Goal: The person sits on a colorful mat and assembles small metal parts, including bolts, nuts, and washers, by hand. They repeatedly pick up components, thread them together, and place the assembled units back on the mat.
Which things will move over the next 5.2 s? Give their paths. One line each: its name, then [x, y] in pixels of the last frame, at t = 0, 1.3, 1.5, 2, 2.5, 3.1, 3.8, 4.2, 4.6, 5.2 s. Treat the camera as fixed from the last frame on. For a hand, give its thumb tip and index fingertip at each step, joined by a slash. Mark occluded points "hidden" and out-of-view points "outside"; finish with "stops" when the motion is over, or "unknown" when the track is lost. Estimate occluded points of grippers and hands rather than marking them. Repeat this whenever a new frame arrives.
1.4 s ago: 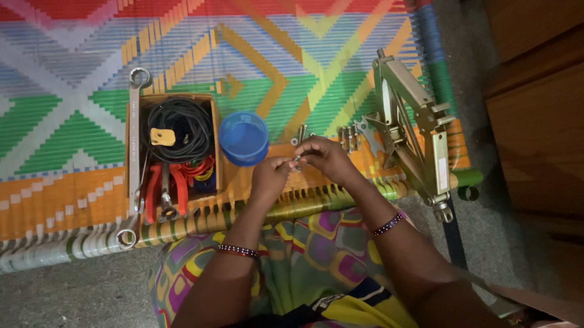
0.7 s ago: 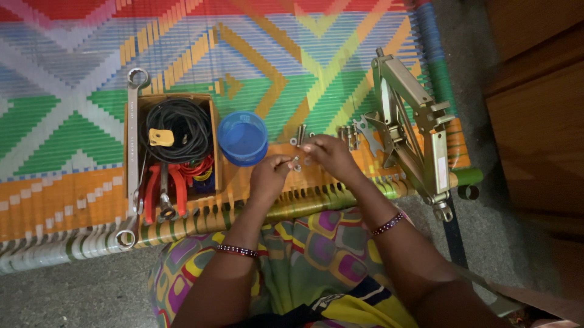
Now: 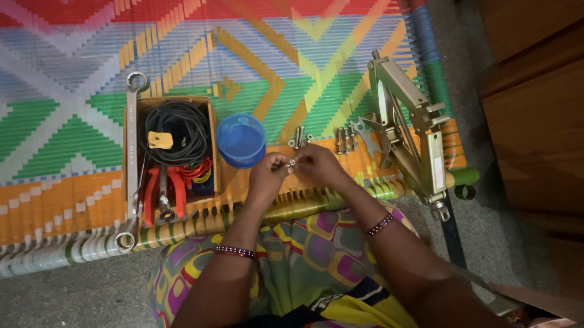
left hand: [291, 167]/[288, 163] [288, 164]/[283, 158] [288, 163]/[284, 155] [295, 167]/[288, 155] [291, 158]/[287, 154] [287, 156]/[290, 163] [288, 158]/[295, 167] stops
right hand: [295, 167]/[297, 161] [299, 159]/[297, 149] [303, 156]/[293, 147] [302, 154]/[298, 149] [303, 155]/[299, 148] [303, 155]/[300, 150] [301, 156]/[300, 154] [301, 157]/[298, 153] [303, 160]/[298, 152] [299, 154]/[311, 163]

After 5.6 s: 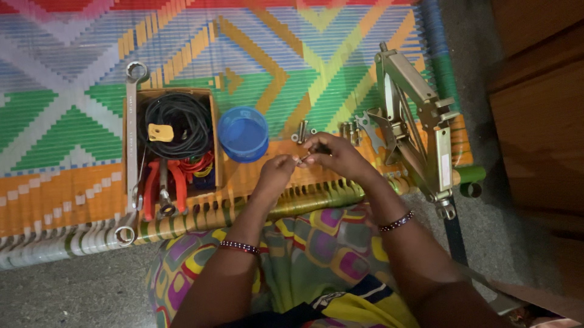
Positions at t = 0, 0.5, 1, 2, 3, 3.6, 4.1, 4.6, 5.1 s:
small silver washer: [300, 165] [300, 165] [289, 156] stops
right hand: [311, 159]/[307, 148] [308, 159]/[310, 155] [305, 157]/[318, 163] [310, 153]/[311, 154] [309, 157]/[302, 146] [309, 160]/[302, 149] [310, 162]/[301, 154] [311, 155]/[302, 144] [306, 156]/[301, 148]

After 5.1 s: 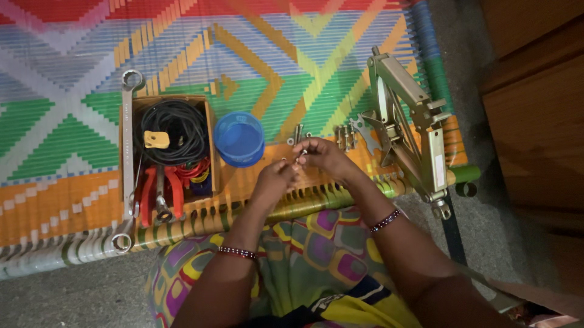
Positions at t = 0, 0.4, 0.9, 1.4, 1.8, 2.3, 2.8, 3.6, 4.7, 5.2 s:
left hand: [295, 165]/[299, 170] [292, 167]/[293, 170] [293, 166]/[299, 176] [292, 163]/[296, 174] [293, 165]/[299, 174] [293, 165]/[290, 171] [291, 165]/[288, 161] [295, 167]/[287, 159] [294, 165]/[289, 163] [294, 165]/[290, 166]
right hand: [301, 160]/[296, 151] [300, 160]/[294, 151] [300, 161]/[295, 155] [300, 161]/[296, 154] [299, 157]/[295, 152] [299, 156]/[299, 148] [298, 148]/[294, 146] [302, 154]/[299, 151] stops

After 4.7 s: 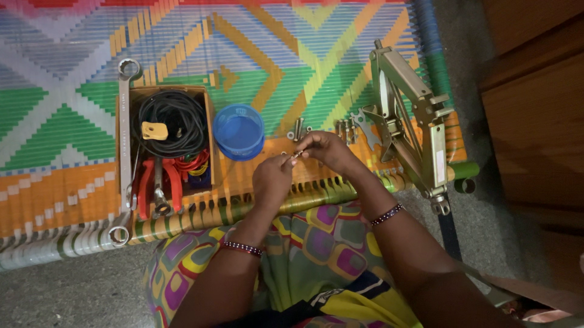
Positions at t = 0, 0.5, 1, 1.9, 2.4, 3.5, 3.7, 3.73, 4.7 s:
right hand: [304, 154]/[301, 151] [301, 151]/[300, 150] [300, 141]/[303, 146] [301, 152]/[294, 147] [301, 153]/[295, 150] [293, 144]/[311, 155] [302, 135]/[303, 142] [302, 134]/[305, 145] [299, 149]/[290, 135]

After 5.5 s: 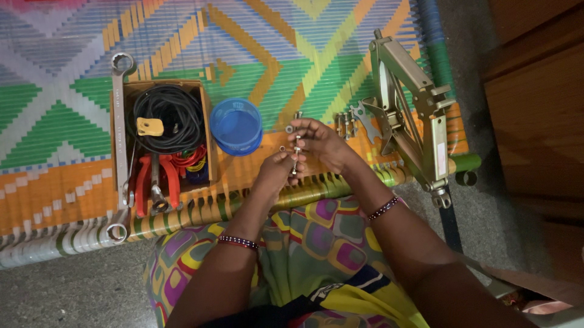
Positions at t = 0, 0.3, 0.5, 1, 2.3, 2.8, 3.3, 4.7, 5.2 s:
left hand: [295, 155]/[303, 160] [294, 155]/[302, 160] [294, 155]/[302, 160] [297, 150]/[301, 154] [295, 152]/[287, 155] [289, 145]/[292, 147] [296, 152]/[300, 152] [293, 150]/[303, 157] [296, 154]/[294, 152]
right hand: [298, 142]/[292, 125] [298, 140]/[294, 122] [301, 134]/[296, 118] [301, 144]/[296, 148] [289, 150]/[291, 148] [305, 130]/[293, 138] [300, 130]/[298, 144] [298, 143]/[293, 144] [294, 142]/[302, 144]

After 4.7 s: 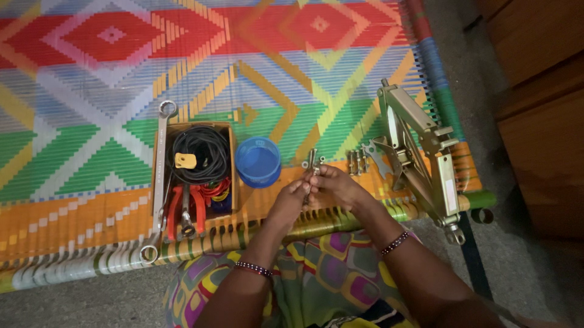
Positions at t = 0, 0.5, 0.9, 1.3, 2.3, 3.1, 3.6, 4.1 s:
right hand: [311, 176]/[307, 178] [308, 176]/[315, 178] [317, 169]/[308, 169] [313, 174]/[311, 177] [312, 176]/[305, 165] [310, 177]/[305, 166] [314, 174]/[309, 161] [312, 173]/[304, 180]

